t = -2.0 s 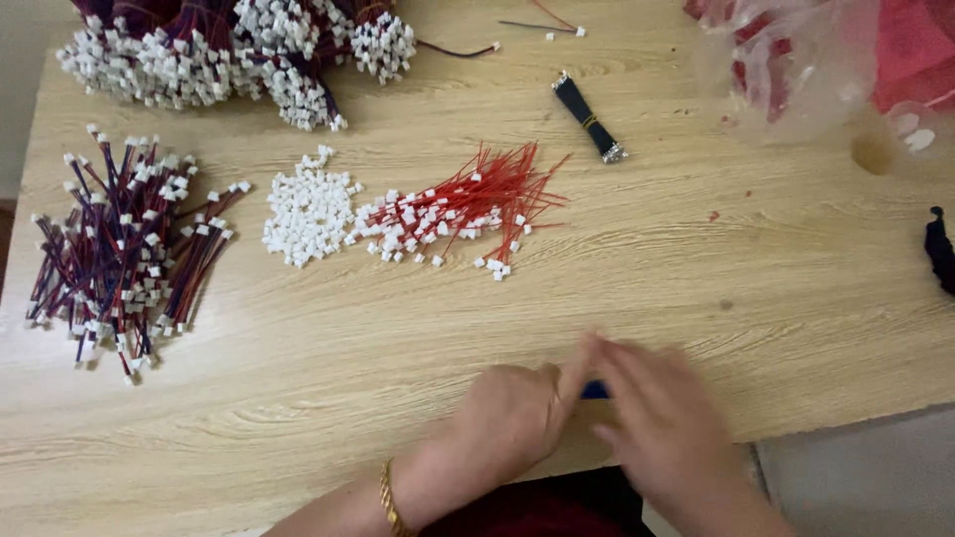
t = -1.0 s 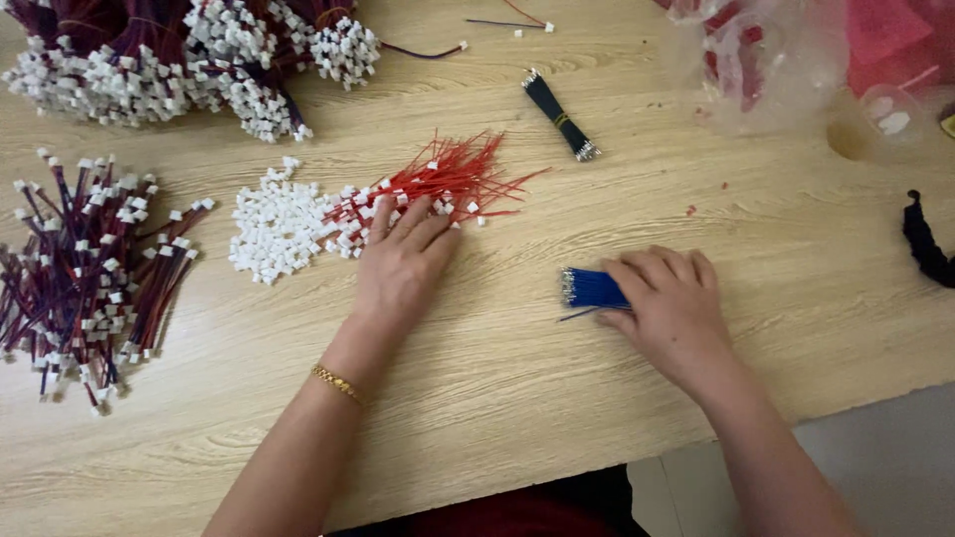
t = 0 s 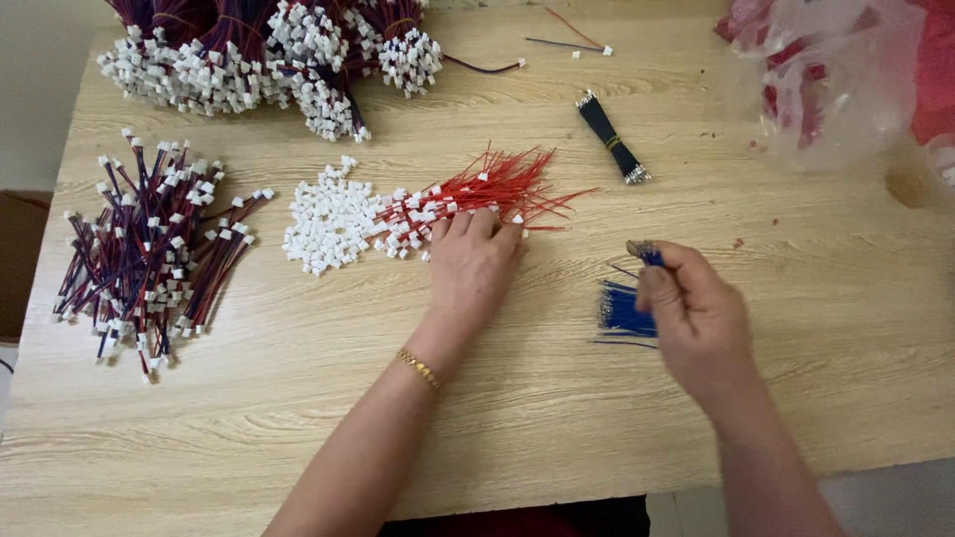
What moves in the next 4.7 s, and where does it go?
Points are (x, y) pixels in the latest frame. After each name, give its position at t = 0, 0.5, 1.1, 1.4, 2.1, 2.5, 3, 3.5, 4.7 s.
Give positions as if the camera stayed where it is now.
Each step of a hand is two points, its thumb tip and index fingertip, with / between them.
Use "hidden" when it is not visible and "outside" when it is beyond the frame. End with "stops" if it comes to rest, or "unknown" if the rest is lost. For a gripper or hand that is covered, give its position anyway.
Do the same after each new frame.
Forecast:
small bunch of blue wires: (652, 260) (608, 281) (568, 289) (531, 320) (526, 328) (520, 407) (528, 366) (485, 352) (495, 353)
red wire with white connector: hidden hidden hidden hidden (464, 320) (464, 320) (467, 313) (446, 354) (455, 359)
red wire with white connector: hidden hidden (489, 253) (480, 298) (465, 300) stops
left hand: (519, 248)/(513, 238) (526, 235)/(514, 227) (459, 248)/(465, 235) (435, 304)/(444, 295) (468, 337)/(477, 339) (458, 399)/(458, 398) (426, 324)/(421, 314) (446, 361)/(450, 350) (445, 355)/(456, 343)
right hand: (654, 269)/(641, 263) (591, 280)/(590, 292) (551, 290)/(550, 308) (504, 320)/(502, 316) (499, 337)/(497, 331) (495, 412)/(495, 408) (501, 371)/(504, 369) (465, 354)/(467, 348) (475, 360)/(481, 355)

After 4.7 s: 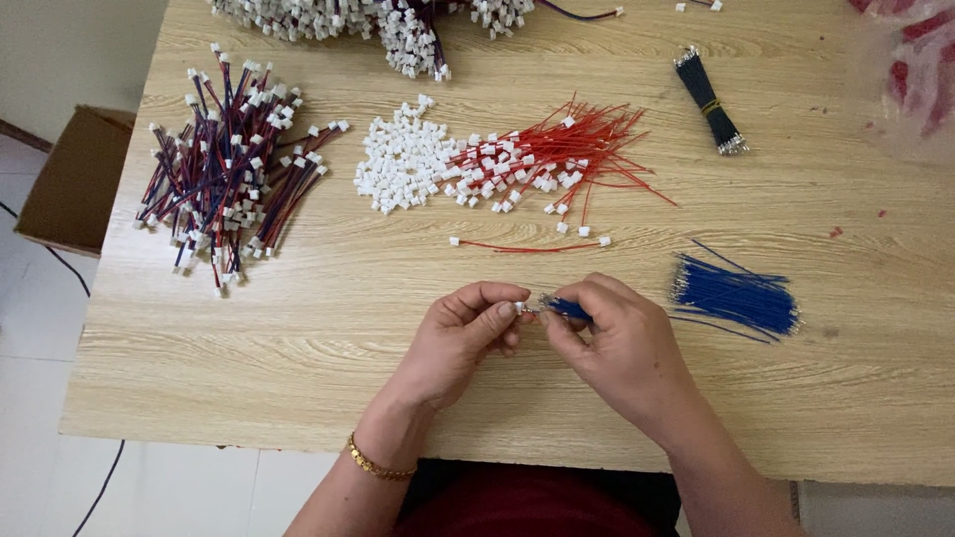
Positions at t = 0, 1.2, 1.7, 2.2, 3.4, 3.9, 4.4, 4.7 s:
small bunch of blue wires: (569, 309) (575, 270) (576, 290) (580, 294) (559, 300) (715, 252) (663, 264) (635, 281)
red wire with white connector: (528, 309) (573, 312) stops
red wire with white connector: (503, 248) (499, 242) (543, 290) (544, 294) (537, 293) (571, 299) (578, 306) (578, 306)
red wire with white connector: (558, 248) (558, 248) (558, 248) (558, 248) (558, 248) (558, 248) (520, 233) (573, 272)
left hand: (512, 306)/(523, 296) (464, 245)/(458, 238) (529, 290)/(534, 281) (524, 291)/(533, 287) (524, 293)/(538, 293) (528, 279)/(521, 268) (593, 245)/(588, 246) (565, 280)/(565, 269)
right hand: (547, 313)/(553, 308) (580, 277)/(571, 287) (557, 292)/(549, 292) (559, 297)/(560, 293) (544, 301)/(553, 300) (682, 244)/(655, 250) (644, 269)/(642, 294) (610, 283)/(609, 285)

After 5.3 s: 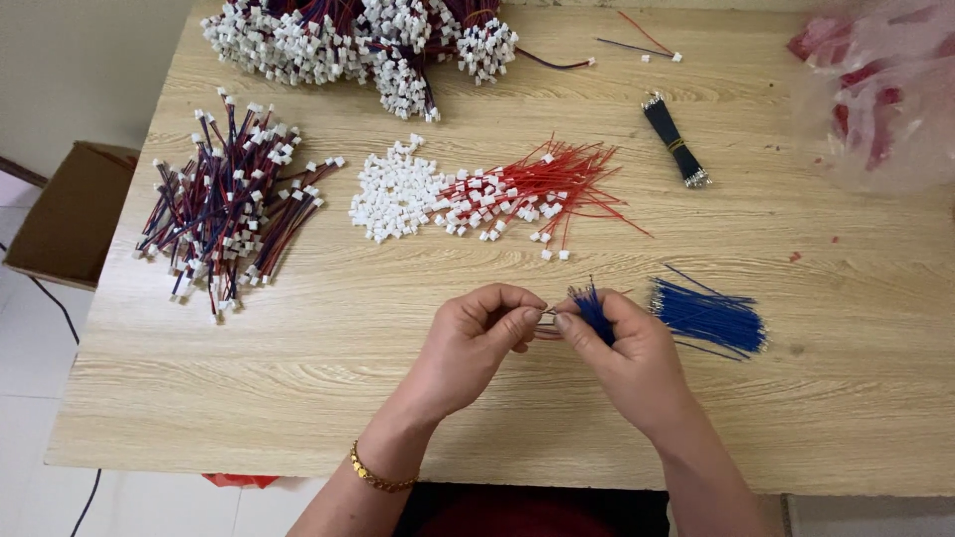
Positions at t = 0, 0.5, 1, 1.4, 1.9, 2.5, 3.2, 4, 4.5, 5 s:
small bunch of blue wires: (592, 312) (569, 305) (568, 312) (565, 311) (561, 307) (712, 257) (622, 278) (585, 302) (577, 294) (575, 299)
red wire with white connector: hidden hidden hidden hidden hidden hidden (553, 225) (558, 284) (538, 297) (536, 301)
left hand: (534, 312)/(539, 309) (522, 316)/(530, 299) (519, 316)/(527, 304) (526, 316)/(533, 307) (527, 313)/(537, 303) (497, 299)/(497, 290) (546, 243)/(536, 234) (527, 293)/(534, 296) (518, 290)/(531, 284) (518, 294)/(535, 286)
right hand: (561, 319)/(561, 313) (561, 311)/(563, 298) (554, 317)/(557, 308) (553, 318)/(558, 310) (545, 315)/(551, 310) (688, 252)/(652, 254) (613, 284)/(604, 285) (559, 303)/(554, 302) (557, 292)/(563, 290) (557, 300)/(557, 299)

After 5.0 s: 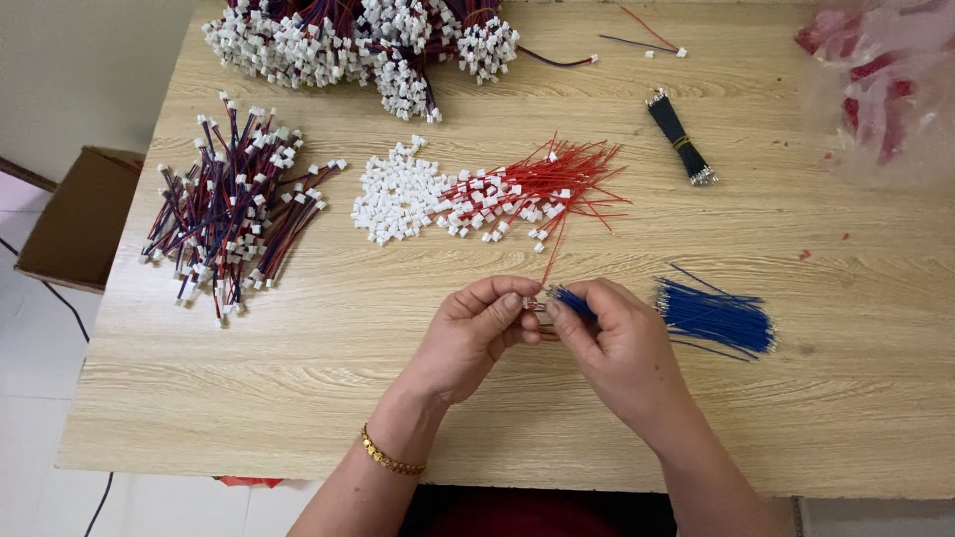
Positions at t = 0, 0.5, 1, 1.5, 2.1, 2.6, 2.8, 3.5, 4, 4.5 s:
small bunch of blue wires: (573, 303) (560, 304) (688, 247) (643, 263) (619, 266) (588, 294) (590, 293) (580, 285) (577, 281) (564, 279)
red wire with white connector: hidden hidden hidden hidden (539, 158) (552, 281) (549, 289) (537, 282) stops
left hand: (517, 298)/(534, 290) (527, 301)/(541, 294) (530, 250)/(533, 241) (560, 190)/(561, 197) (531, 174)/(544, 154) (542, 276)/(547, 266) (537, 283)/(543, 276) (518, 280)/(525, 263) stops
right hand: (555, 304)/(555, 303) (548, 305)/(551, 302) (679, 252)/(651, 252) (639, 266)/(628, 278) (611, 262)/(605, 267) (565, 286)/(566, 284) (559, 289)/(562, 289) (554, 289)/(557, 285) (554, 284)/(557, 278) (547, 281)/(556, 282)

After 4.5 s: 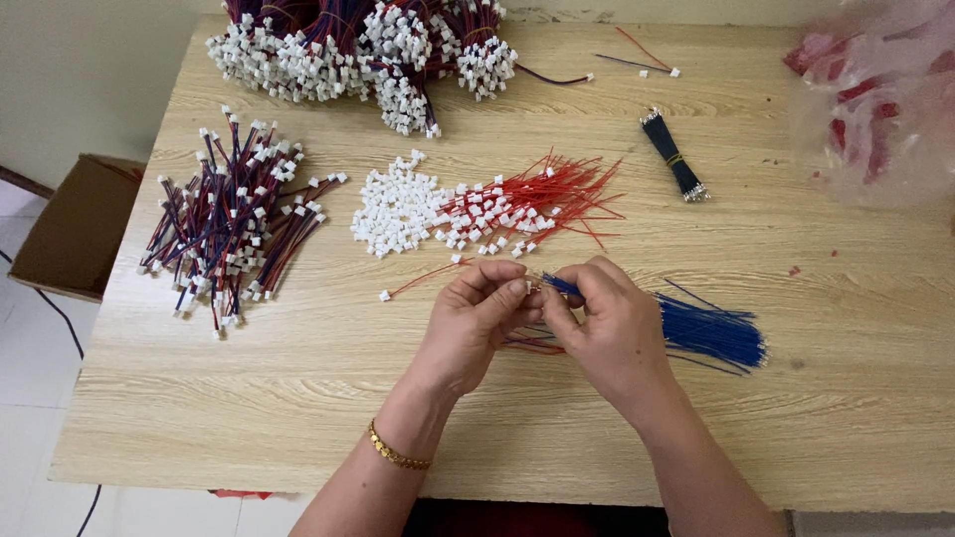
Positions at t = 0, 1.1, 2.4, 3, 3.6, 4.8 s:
small bunch of blue wires: (563, 285) (556, 275) (579, 297) (573, 290) (574, 293) (612, 245)
red wire with white connector: (427, 274) (420, 274) (541, 295) (536, 290) (539, 292) (550, 308)
red wire with white connector: (467, 264) (467, 264) (467, 264) (467, 264) (467, 264) (495, 265)
left hand: (522, 283)/(522, 271) (388, 302)/(386, 294) (530, 295)/(534, 285) (518, 288)/(527, 271) (525, 293)/(528, 274) (460, 267)/(463, 254)
right hand: (545, 287)/(554, 287) (559, 284)/(551, 288) (550, 299)/(552, 297) (552, 290)/(555, 287) (552, 297)/(559, 297) (605, 255)/(582, 262)

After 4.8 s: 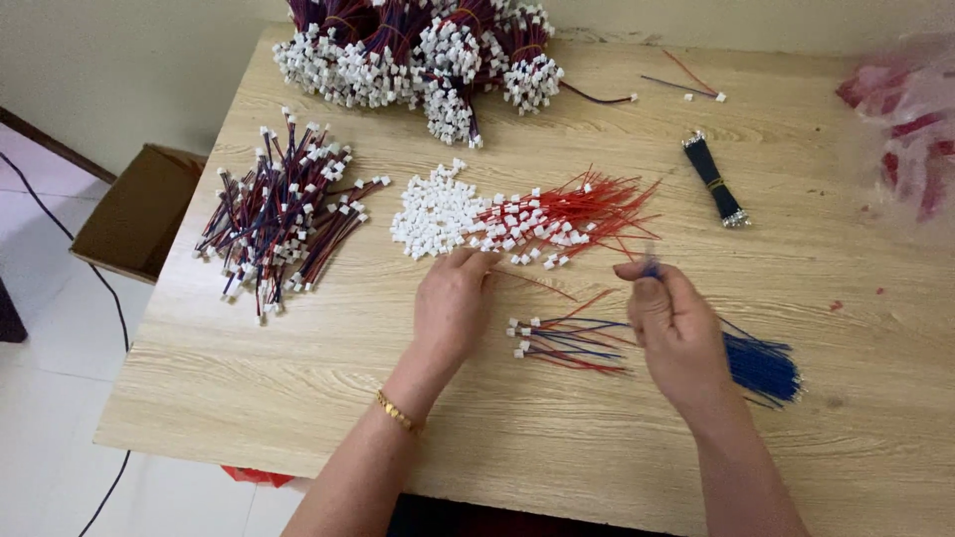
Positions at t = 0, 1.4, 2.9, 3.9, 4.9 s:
small bunch of blue wires: (651, 270) (614, 300) (608, 292) (673, 255) (582, 273)
red wire with white connector: (531, 280) (581, 301) (571, 296) (578, 324) hidden
left hand: (493, 279)/(497, 267) (567, 295)/(573, 292) (556, 295)/(564, 278) (535, 300)/(536, 289) (559, 273)/(561, 265)
right hand: (643, 279)/(618, 284) (590, 300)/(587, 296) (587, 297)/(594, 301) (658, 257)/(635, 263) (581, 276)/(572, 276)

